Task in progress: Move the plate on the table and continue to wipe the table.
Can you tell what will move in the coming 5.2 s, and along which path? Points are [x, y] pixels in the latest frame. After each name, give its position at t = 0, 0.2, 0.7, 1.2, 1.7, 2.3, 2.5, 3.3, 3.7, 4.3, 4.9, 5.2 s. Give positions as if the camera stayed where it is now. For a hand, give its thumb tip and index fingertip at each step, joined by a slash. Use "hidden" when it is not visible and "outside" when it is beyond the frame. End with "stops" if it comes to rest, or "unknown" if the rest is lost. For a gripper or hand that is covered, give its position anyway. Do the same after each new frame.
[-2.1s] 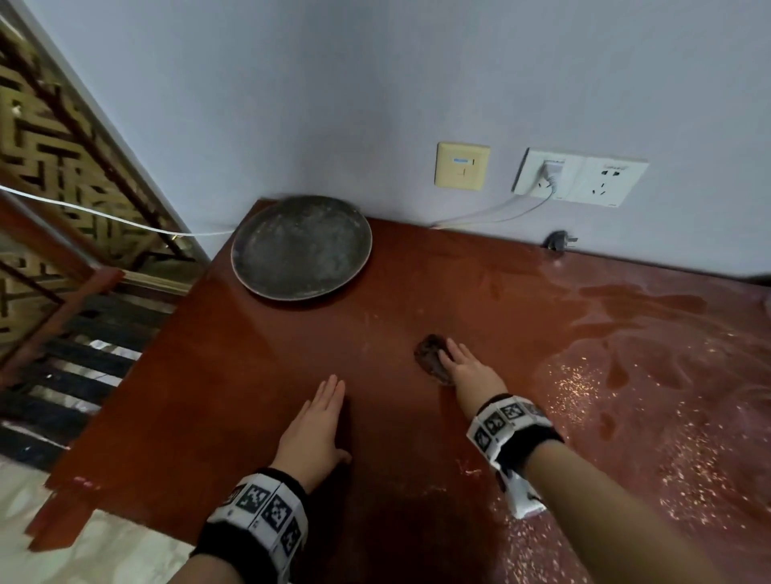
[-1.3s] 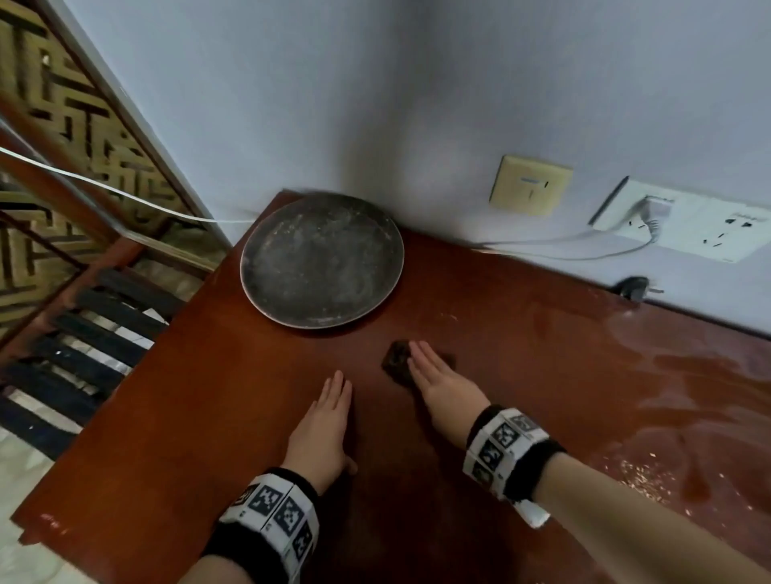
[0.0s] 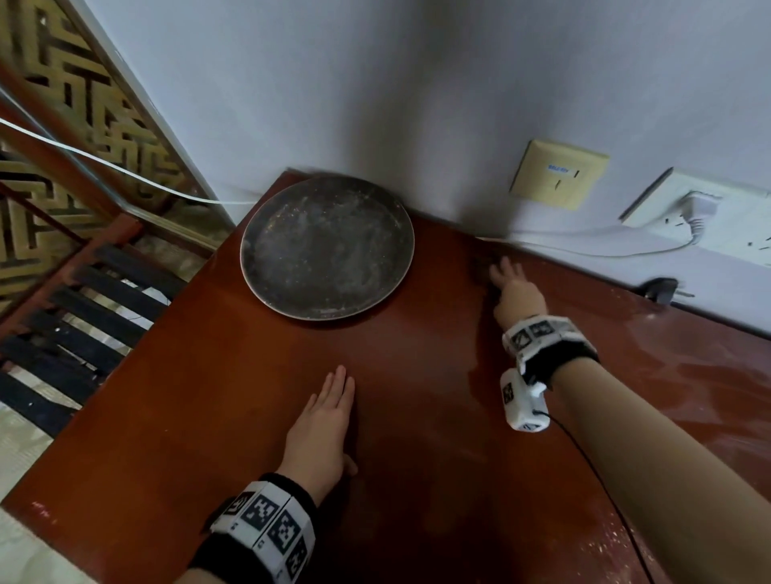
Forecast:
small dark brown cloth: [488, 272] [445, 336] [394, 481] [397, 508] outside outside outside outside outside outside [378, 520] [349, 417]
left hand: [358, 457]/[349, 359] [359, 457]/[350, 360] [359, 459]/[353, 365] [376, 482]/[383, 413] outside outside outside outside/[301, 579] outside outside [344, 527]/[377, 481] [340, 434]/[350, 392]
right hand: [503, 302]/[489, 260] [489, 346]/[445, 312] [458, 487]/[394, 472] [449, 534]/[396, 493] outside outside outside outside outside outside outside outside

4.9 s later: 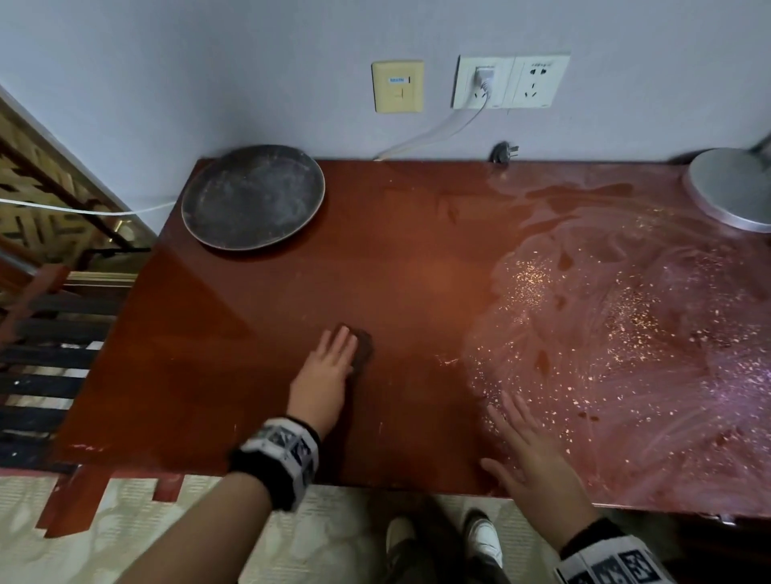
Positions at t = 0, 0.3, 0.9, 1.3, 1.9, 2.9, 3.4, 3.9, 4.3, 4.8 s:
small dark brown cloth: [358, 349] [315, 302] [221, 387] [374, 399] [402, 423] [513, 444] [542, 440] [530, 411] [468, 368] [425, 323]
left hand: [335, 362]/[348, 324] [312, 313]/[310, 286] [211, 401]/[205, 369] [369, 426]/[369, 395] [396, 443]/[393, 414] [507, 477]/[495, 445] [527, 475]/[525, 435] [533, 454]/[523, 425] [458, 407]/[455, 367] [412, 339]/[411, 300]
right hand: [477, 471]/[484, 400] [479, 471]/[488, 406] [432, 497]/[425, 427] [446, 461]/[448, 405] [522, 485]/[535, 431] [575, 479]/[569, 423] [592, 462]/[583, 411] [567, 435]/[561, 388] [567, 426]/[567, 377] [568, 428]/[573, 378]

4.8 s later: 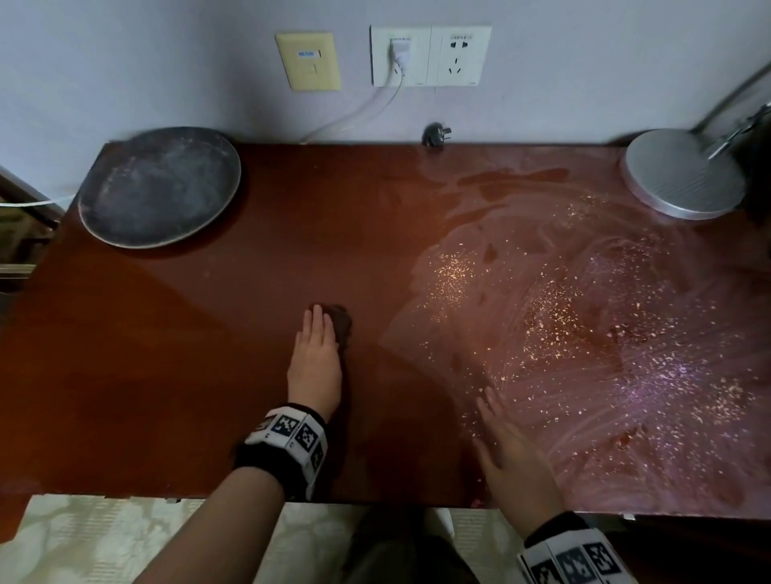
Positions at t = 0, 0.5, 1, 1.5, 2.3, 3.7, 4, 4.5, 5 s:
small dark brown cloth: [336, 325] [306, 336] [304, 331] [414, 370] [387, 386] [428, 248] [413, 306] [424, 277] [428, 236]
left hand: [321, 342]/[321, 300] [297, 347]/[293, 312] [291, 356]/[292, 318] [403, 393]/[411, 370] [345, 384]/[342, 325] [343, 328]/[347, 283] [358, 295]/[355, 253] [383, 298]/[358, 244] [407, 262]/[393, 207]
right hand: [469, 434]/[479, 382] [460, 428]/[468, 378] [442, 401]/[447, 355] [426, 370]/[427, 324] [396, 449]/[386, 426] [450, 266]/[418, 244] [448, 327]/[416, 318] [458, 286]/[426, 280] [458, 255]/[433, 243]

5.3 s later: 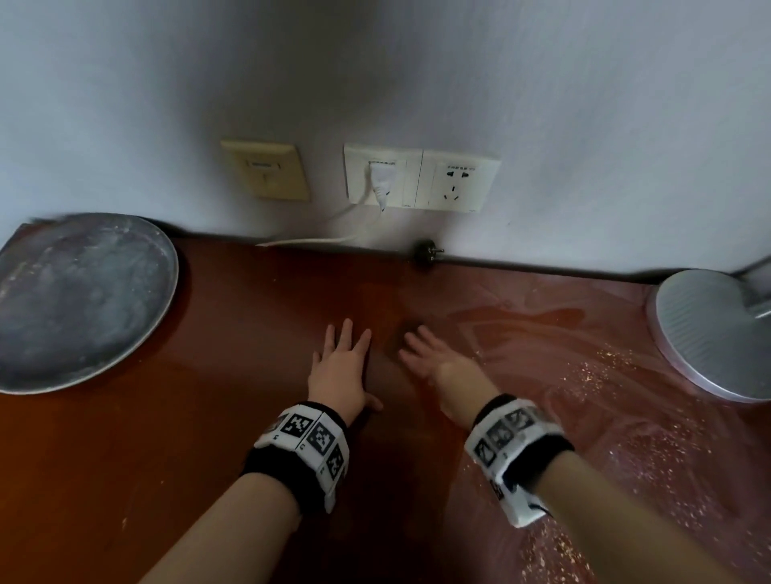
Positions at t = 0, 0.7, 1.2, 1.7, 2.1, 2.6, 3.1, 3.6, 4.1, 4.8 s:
small dark brown cloth: [412, 338] [396, 257] [462, 275] [451, 263] [470, 265] [471, 280] [487, 283] [467, 306] [460, 334] [463, 378]
left hand: [380, 403]/[367, 323] [391, 379]/[372, 302] [393, 379]/[373, 303] [394, 379]/[373, 303] [395, 378]/[373, 302] [395, 378]/[373, 302] [396, 377]/[374, 301] [394, 379]/[377, 306] [424, 421]/[417, 341] [416, 429]/[417, 349]
right hand: [433, 367]/[395, 338] [401, 279]/[380, 252] [477, 296]/[454, 265] [458, 294]/[435, 260] [483, 288]/[456, 255] [489, 307]/[453, 273] [502, 304]/[467, 275] [492, 340]/[454, 297] [494, 371]/[450, 329] [494, 406]/[460, 365]

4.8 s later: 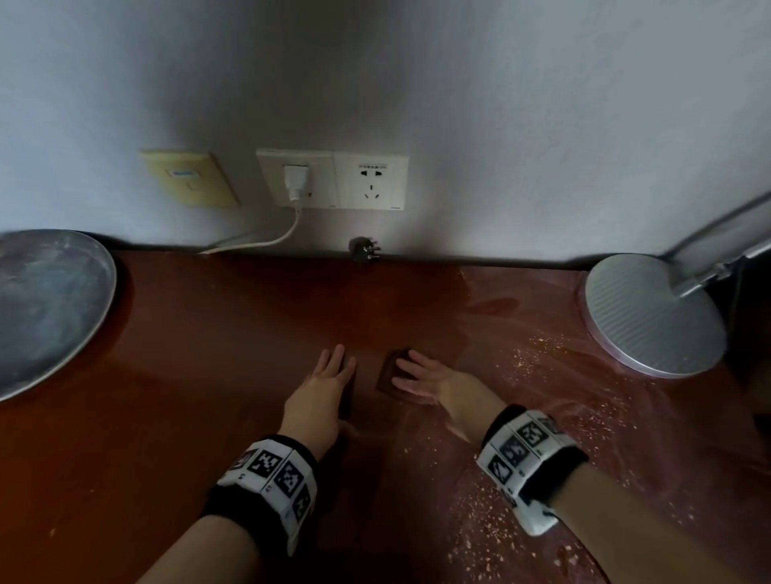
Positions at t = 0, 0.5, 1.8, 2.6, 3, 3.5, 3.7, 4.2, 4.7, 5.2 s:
small dark brown cloth: [396, 372] [393, 388] [343, 506] [400, 518] [366, 582] outside outside outside outside outside
left hand: [352, 424]/[354, 346] [356, 430]/[360, 356] outside/[311, 504] outside/[294, 563] outside/[292, 579] outside outside outside outside outside
right hand: [427, 397]/[394, 359] [429, 412]/[388, 378] [372, 563]/[323, 505] [437, 548]/[387, 491] outside/[352, 567] outside outside outside outside outside

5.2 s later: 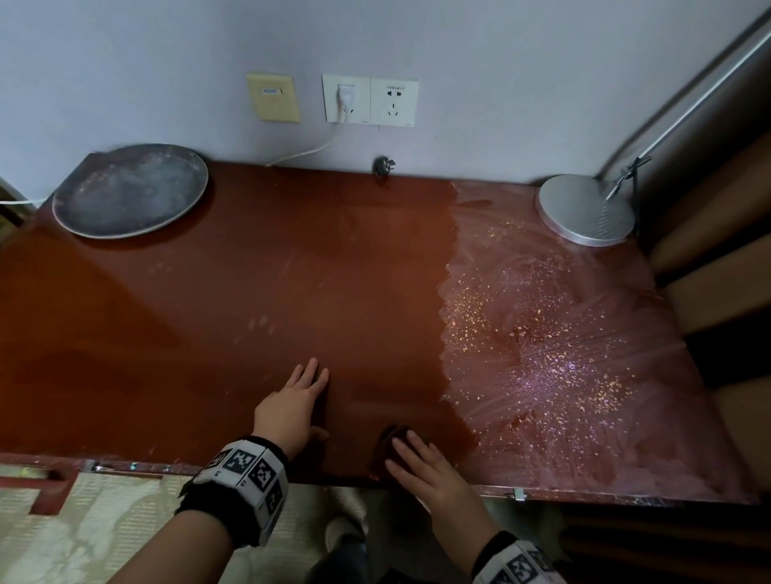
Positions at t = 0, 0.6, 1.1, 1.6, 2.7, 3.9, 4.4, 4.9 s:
small dark brown cloth: [394, 447] [472, 413] [476, 356] [466, 329] [441, 306] [472, 218] [480, 195] [460, 188]
left hand: [325, 428]/[330, 358] [356, 422]/[353, 349] [375, 424]/[364, 345] [418, 382]/[385, 308] [426, 308]/[418, 246] [440, 264]/[432, 209] [441, 253]/[431, 203] [441, 252]/[431, 201]
right hand: [426, 489]/[386, 458] [502, 458]/[462, 418] [505, 398]/[474, 346] [497, 359]/[456, 322] [476, 329]/[438, 319] [494, 239]/[465, 214] [493, 217]/[470, 189] [468, 213]/[448, 184]

